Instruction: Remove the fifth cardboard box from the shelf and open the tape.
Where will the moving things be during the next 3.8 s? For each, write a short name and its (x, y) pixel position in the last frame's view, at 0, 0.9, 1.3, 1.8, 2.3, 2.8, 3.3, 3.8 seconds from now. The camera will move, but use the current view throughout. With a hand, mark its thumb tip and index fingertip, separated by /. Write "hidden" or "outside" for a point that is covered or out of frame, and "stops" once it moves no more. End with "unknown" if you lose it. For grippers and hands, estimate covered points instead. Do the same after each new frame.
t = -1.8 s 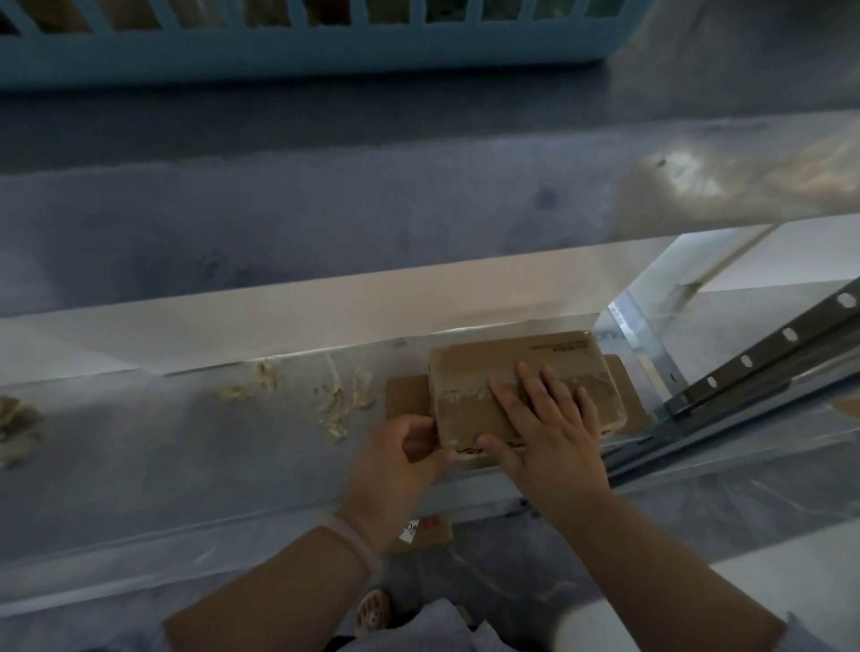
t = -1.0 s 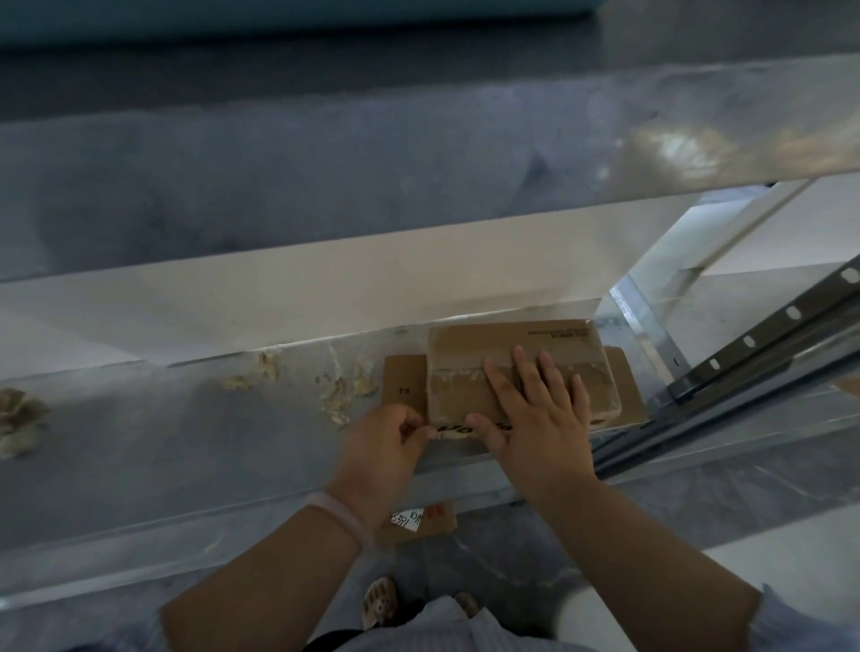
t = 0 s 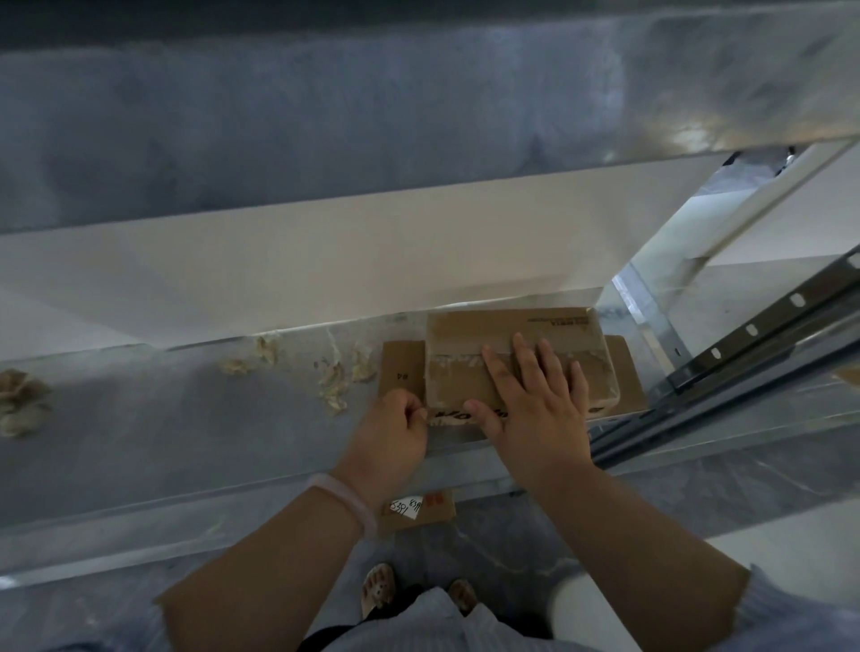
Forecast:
small scrap of packing tape: (429, 414) (429, 407) (429, 405) (428, 369) (429, 373) (426, 370) (427, 371) (420, 367)
left hand: (418, 405)/(421, 416) (428, 387)/(434, 412) (426, 398)/(431, 412) (412, 356)/(416, 370) (427, 375)/(428, 374) (407, 346)/(409, 351) (416, 381)/(419, 353) (405, 358)/(405, 364)
right hand: (471, 393)/(490, 347) (471, 392)/(491, 347) (472, 392)/(491, 344) (472, 393)/(489, 349) (472, 392)/(491, 354) (476, 403)/(488, 365) (477, 393)/(489, 361) (471, 391)/(481, 351)

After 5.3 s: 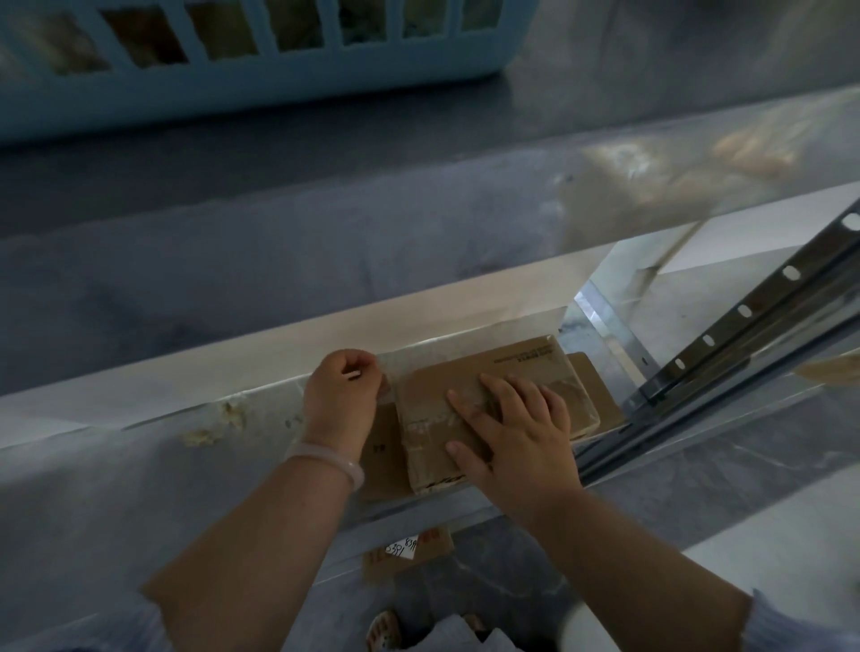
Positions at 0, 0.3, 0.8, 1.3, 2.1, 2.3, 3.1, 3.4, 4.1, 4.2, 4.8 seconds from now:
small brown cardboard box: (493, 413) (496, 413) (495, 414) (494, 416) (491, 422) (491, 423) (464, 428) (468, 430) (468, 418) stops
small scrap of packing tape: (386, 386) (408, 393) (397, 389) (394, 383) (388, 387) (398, 373) (341, 388) hidden hidden hidden hidden
left hand: (374, 364)/(375, 361) (408, 391)/(413, 390) (387, 384)/(391, 386) (385, 380)/(395, 370) (375, 379)/(384, 385) (382, 358)/(388, 363) (324, 373)/(336, 367) (364, 369)/(365, 335) (494, 454)/(489, 397) stops
right hand: (454, 437)/(458, 397) (453, 438)/(457, 398) (455, 440)/(457, 399) (456, 439)/(456, 401) (457, 449)/(456, 408) (457, 449)/(455, 409) (439, 472)/(438, 416) (487, 454)/(464, 417) (569, 441)/(564, 444) (567, 439)/(566, 448) (572, 442)/(563, 453)

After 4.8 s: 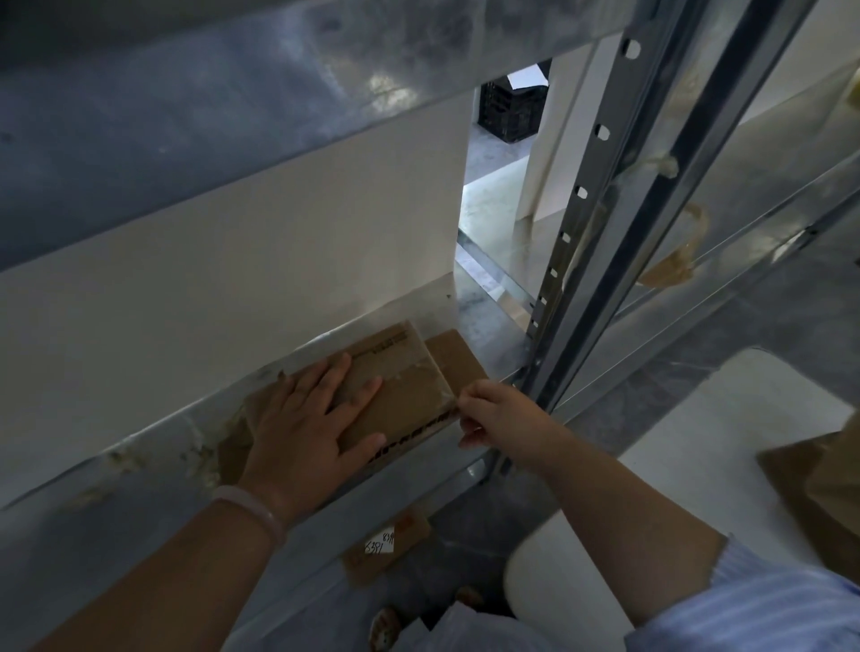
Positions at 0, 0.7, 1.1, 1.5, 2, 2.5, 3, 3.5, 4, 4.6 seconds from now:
right hand: (460, 399)/(453, 411) (457, 393)/(464, 404) (457, 400)/(454, 409) (455, 395)/(454, 410) (457, 407)/(449, 399) (457, 392)/(451, 405) (470, 383)/(463, 387) (457, 391)/(456, 402) (455, 401)/(455, 401) (459, 378)/(455, 389)

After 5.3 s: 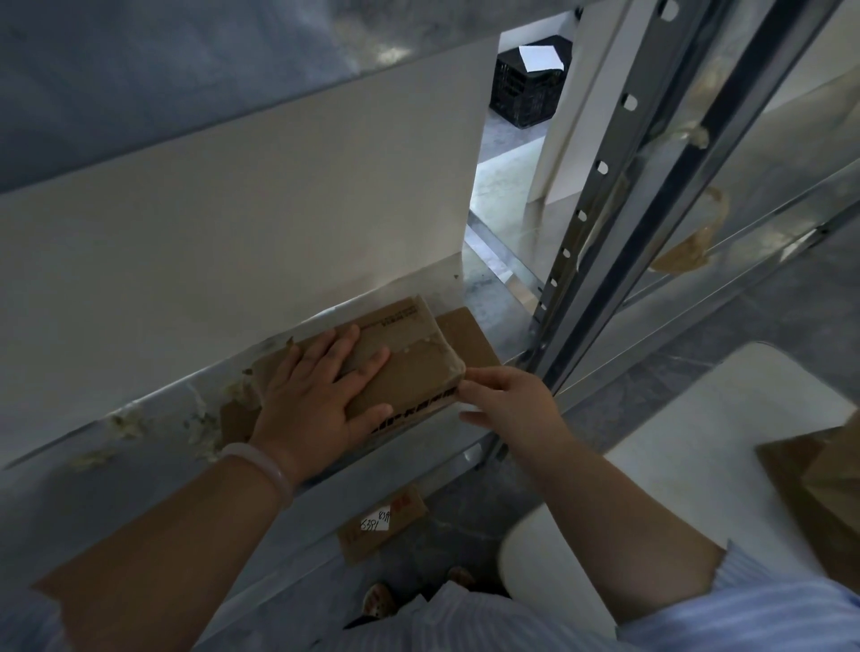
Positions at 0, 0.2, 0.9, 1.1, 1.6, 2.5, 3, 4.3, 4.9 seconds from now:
long strip of clear packing tape: (395, 343) (395, 343) (395, 343) (421, 337) (432, 328) (426, 334) (430, 339) (422, 365) (438, 350)
left hand: (387, 399)/(381, 350) (389, 400)/(381, 350) (388, 399)/(381, 350) (386, 399)/(381, 347) (386, 400)/(382, 352) (383, 408)/(385, 354) (380, 418)/(385, 360) stops
right hand: (463, 382)/(458, 377) (466, 373)/(460, 373) (469, 350)/(458, 362) (445, 344)/(445, 354) (440, 320)/(440, 340) (432, 294)/(429, 313) (433, 315)/(437, 315) (455, 362)/(457, 365) (464, 371)/(461, 373)

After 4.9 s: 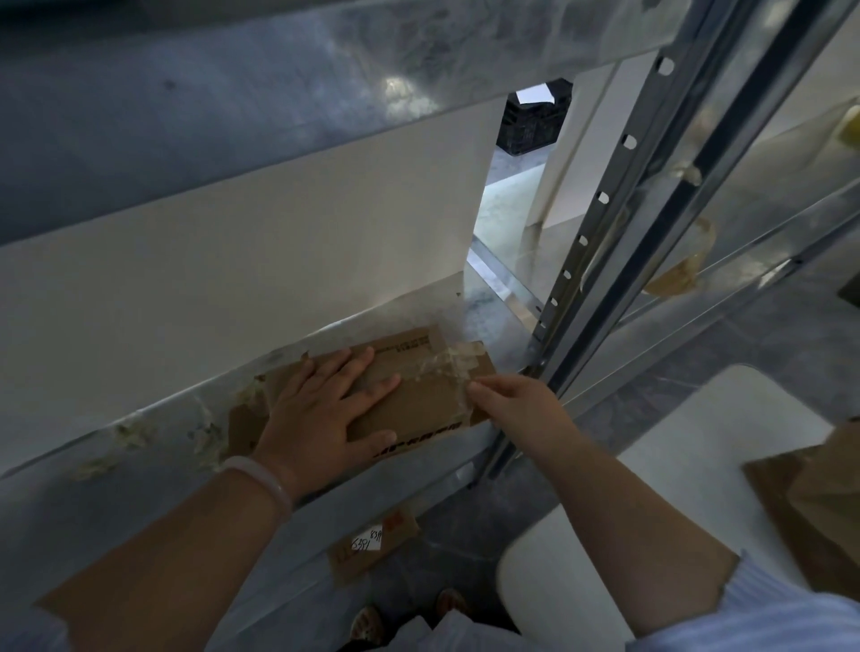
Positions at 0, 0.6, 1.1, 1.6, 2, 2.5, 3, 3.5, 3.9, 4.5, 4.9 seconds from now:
long strip of clear packing tape: (450, 363) (422, 396) (423, 358) (421, 365) (412, 385) (390, 331) (371, 346) (333, 341) (324, 352) (304, 376) (269, 386)
left hand: (393, 427)/(396, 372) (396, 429)/(395, 376) (394, 414)/(393, 359) (396, 412)/(392, 361) (394, 414)/(393, 355) (394, 415)/(391, 351) (381, 369)/(381, 367) (324, 344)/(334, 355) (325, 379)/(320, 344) (278, 392)/(273, 402) (224, 401)/(232, 383)
right hand: (470, 385)/(465, 387) (463, 393)/(454, 392) (460, 384)/(456, 380) (456, 370)/(473, 391) (439, 388)/(457, 409) (408, 337)/(409, 362) (389, 331)/(381, 359) (400, 382)/(399, 353) (400, 386)/(394, 364) (358, 399)/(368, 368) (357, 400)/(363, 361)

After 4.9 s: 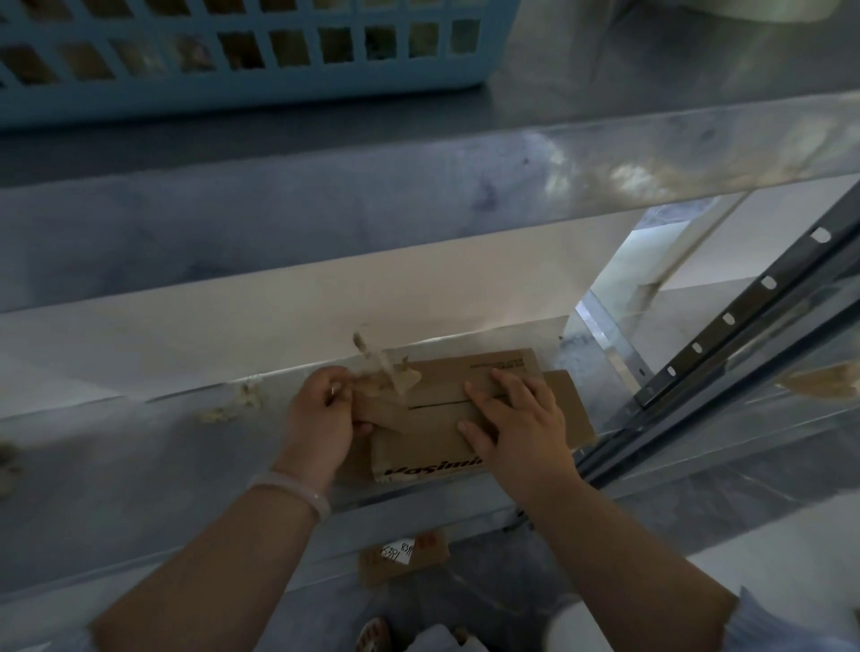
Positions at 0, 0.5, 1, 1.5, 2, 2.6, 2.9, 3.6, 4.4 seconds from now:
long strip of clear packing tape: (383, 384) (402, 421) (362, 407) (368, 395) (363, 410) (368, 427) (363, 417) (345, 423) (280, 401)
left hand: (342, 387)/(356, 374) (403, 412)/(392, 375) (349, 403)/(351, 399) (351, 392)/(357, 388) (338, 401)/(374, 394) (367, 411)/(389, 403) (379, 412)/(368, 398) (333, 426)/(332, 422) (268, 399)/(278, 387)
right hand: (464, 420)/(467, 383) (464, 420)/(468, 383) (462, 418)/(468, 386) (462, 418)/(467, 387) (461, 418)/(468, 391) (462, 419)/(469, 392) (462, 419)/(469, 389) (464, 422)/(466, 396) (527, 421)/(548, 377)

